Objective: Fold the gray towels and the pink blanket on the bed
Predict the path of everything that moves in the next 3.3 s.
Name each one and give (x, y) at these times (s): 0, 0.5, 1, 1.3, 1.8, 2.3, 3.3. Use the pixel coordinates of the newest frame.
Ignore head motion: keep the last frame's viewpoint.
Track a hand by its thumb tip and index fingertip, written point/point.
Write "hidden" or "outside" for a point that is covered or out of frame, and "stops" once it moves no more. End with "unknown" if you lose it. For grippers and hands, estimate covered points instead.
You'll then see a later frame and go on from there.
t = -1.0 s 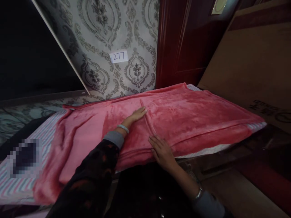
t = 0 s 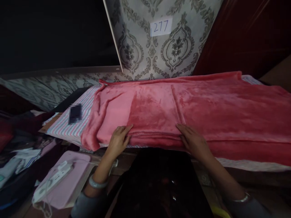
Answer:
pink fleece blanket: (205, 112) (205, 111) (201, 114) (200, 111) (193, 111) (190, 109) (195, 112)
left hand: (129, 135)/(132, 125) (124, 134)/(128, 129) (154, 131)/(157, 120) (154, 135)/(158, 124) (148, 101)/(146, 94) (145, 95)/(146, 92) (147, 96)/(146, 92)
right hand: (182, 134)/(175, 126) (180, 134)/(173, 126) (165, 128)/(163, 118) (167, 131)/(164, 122) (153, 106)/(152, 97) (153, 98)/(153, 93) (158, 101)/(159, 94)

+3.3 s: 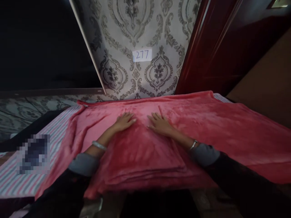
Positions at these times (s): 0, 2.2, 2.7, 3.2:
pink fleece blanket: (186, 136) (177, 127) (177, 131) (178, 137)
right hand: (148, 125)/(148, 116) outside unknown

